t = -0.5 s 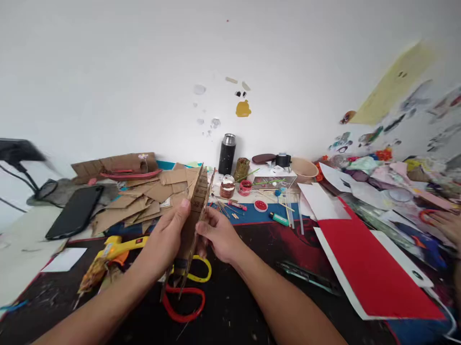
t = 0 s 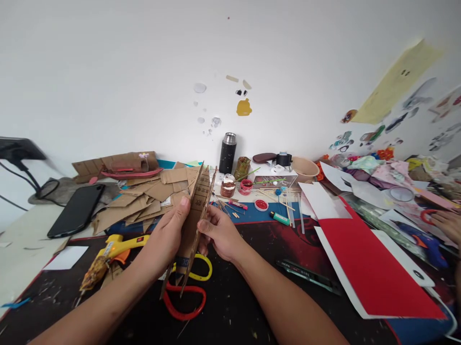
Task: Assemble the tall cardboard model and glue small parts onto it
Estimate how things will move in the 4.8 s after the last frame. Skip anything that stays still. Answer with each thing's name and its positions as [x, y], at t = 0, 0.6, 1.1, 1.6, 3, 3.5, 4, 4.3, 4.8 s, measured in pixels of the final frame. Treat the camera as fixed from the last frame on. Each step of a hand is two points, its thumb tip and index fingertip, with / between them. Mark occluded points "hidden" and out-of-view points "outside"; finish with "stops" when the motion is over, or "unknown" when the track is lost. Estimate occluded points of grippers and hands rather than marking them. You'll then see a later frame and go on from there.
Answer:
brown cardboard model with pointed panels: [193, 222] [192, 223] [192, 219] [194, 222] [205, 226] [178, 206] [183, 210] stops
left hand: [196, 198]/[210, 213] [204, 200]/[212, 216] [211, 210]/[207, 211] unknown
right hand: [197, 222]/[196, 220] [198, 219]/[198, 218] [198, 216]/[196, 220] [203, 216]/[189, 222] [216, 202]/[187, 236] [199, 212]/[182, 219] [178, 230]/[178, 225] [172, 237]/[175, 227] [174, 234]/[177, 230]

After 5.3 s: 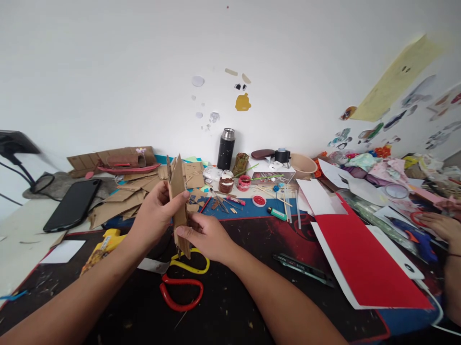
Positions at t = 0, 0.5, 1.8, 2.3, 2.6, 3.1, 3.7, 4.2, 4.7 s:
brown cardboard model with pointed panels: [179, 205] [177, 204] [192, 204] [189, 204] [187, 205] [187, 213] [185, 217] stops
left hand: [196, 190]/[182, 192] [192, 187]/[180, 192] [189, 185]/[192, 191] [194, 192]/[193, 192] [194, 195]/[191, 191] [202, 198]/[193, 204] [201, 207]/[192, 203] [206, 205]/[195, 208] [205, 205]/[195, 207]
right hand: [168, 231]/[172, 224] [166, 233]/[170, 222] [190, 206]/[187, 209] [196, 202]/[186, 211] [207, 195]/[186, 210] [196, 205]/[187, 213] [214, 192]/[192, 208] [210, 195]/[190, 209] [207, 197]/[191, 209]

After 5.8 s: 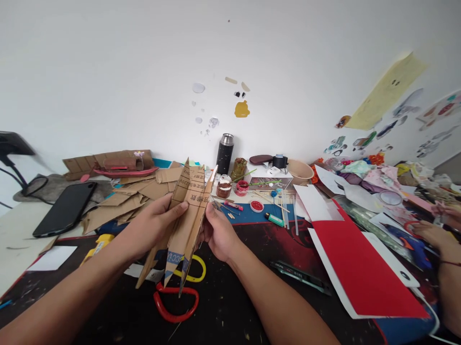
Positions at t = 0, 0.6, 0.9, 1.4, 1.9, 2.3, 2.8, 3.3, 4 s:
left hand: [199, 208]/[192, 207] [195, 205]/[188, 211] [190, 205]/[187, 212] [189, 208]/[187, 212] [195, 211]/[191, 220] [195, 206]/[198, 220] [206, 216]/[200, 218] [199, 219]/[203, 213] [202, 213]/[202, 198]
right hand: [206, 202]/[188, 213] [203, 207]/[187, 220] [201, 210]/[187, 221] [201, 212]/[189, 222] [198, 216]/[186, 220] [201, 210]/[190, 219] [209, 203]/[193, 222] [208, 201]/[196, 214] [216, 197]/[197, 206]

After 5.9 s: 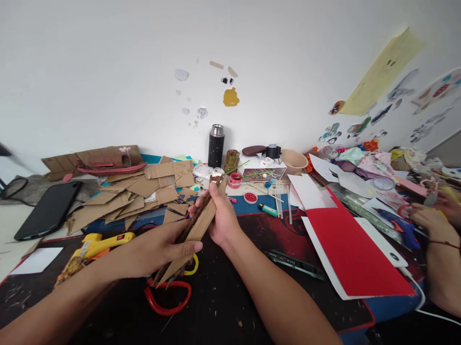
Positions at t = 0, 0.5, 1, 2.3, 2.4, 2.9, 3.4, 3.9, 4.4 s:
brown cardboard model with pointed panels: [193, 227] [193, 227] [196, 230] [201, 237] [203, 239] [203, 232] [181, 194] stops
left hand: [206, 244]/[200, 241] [205, 240]/[198, 231] [211, 235]/[199, 240] [210, 234]/[210, 239] [204, 224]/[212, 237] [201, 221]/[207, 227] [182, 196]/[187, 193] [183, 200]/[189, 195] [186, 203]/[195, 195]
right hand: [212, 180]/[204, 195] [220, 175]/[204, 192] [228, 175]/[202, 190] [228, 174]/[203, 196] [230, 174]/[203, 194] [234, 173]/[195, 186] [201, 187]/[190, 191] [193, 192]/[186, 193] [187, 198]/[189, 196]

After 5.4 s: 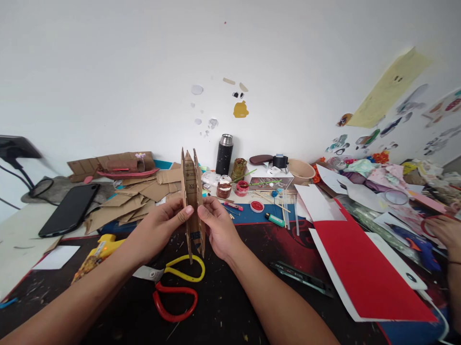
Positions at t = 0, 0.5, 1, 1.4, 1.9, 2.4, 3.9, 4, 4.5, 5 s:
brown cardboard model with pointed panels: [192, 203] [192, 203] [192, 199] [192, 200] [193, 202] [197, 210] stops
left hand: [199, 210]/[206, 201] [200, 211]/[205, 202] [201, 215]/[202, 207] [202, 215]/[202, 206] [196, 203]/[202, 203] [200, 215]/[205, 205] [202, 217]/[208, 207] [203, 217]/[207, 208] stops
right hand: [197, 205]/[198, 203] [197, 205]/[198, 203] [198, 205]/[198, 203] [198, 204]/[198, 203] [201, 201]/[198, 203] [217, 189]/[199, 197] [217, 190]/[197, 193] stops

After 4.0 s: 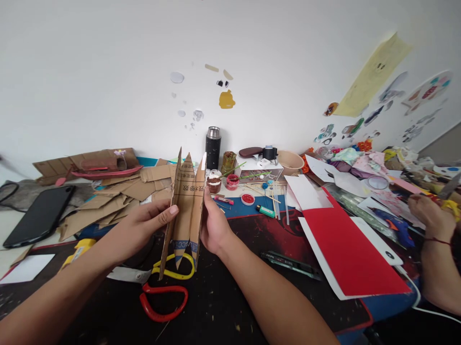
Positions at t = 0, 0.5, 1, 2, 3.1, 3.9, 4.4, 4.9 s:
brown cardboard model with pointed panels: [185, 209] [184, 208] [184, 208] [186, 216] [187, 217] [187, 211] [181, 202] [177, 202]
left hand: [187, 213]/[194, 204] [186, 215]/[192, 206] [186, 213]/[192, 207] [196, 217]/[197, 220] [200, 219]/[193, 228] [192, 212]/[196, 214] [182, 203]/[188, 200] [187, 208]/[189, 203]
right hand: [203, 184]/[184, 189] [205, 184]/[184, 188] [205, 183]/[184, 187] [196, 190]/[182, 197] [192, 194]/[185, 207] [203, 185]/[182, 192] [198, 187]/[178, 192] [198, 188]/[181, 196]

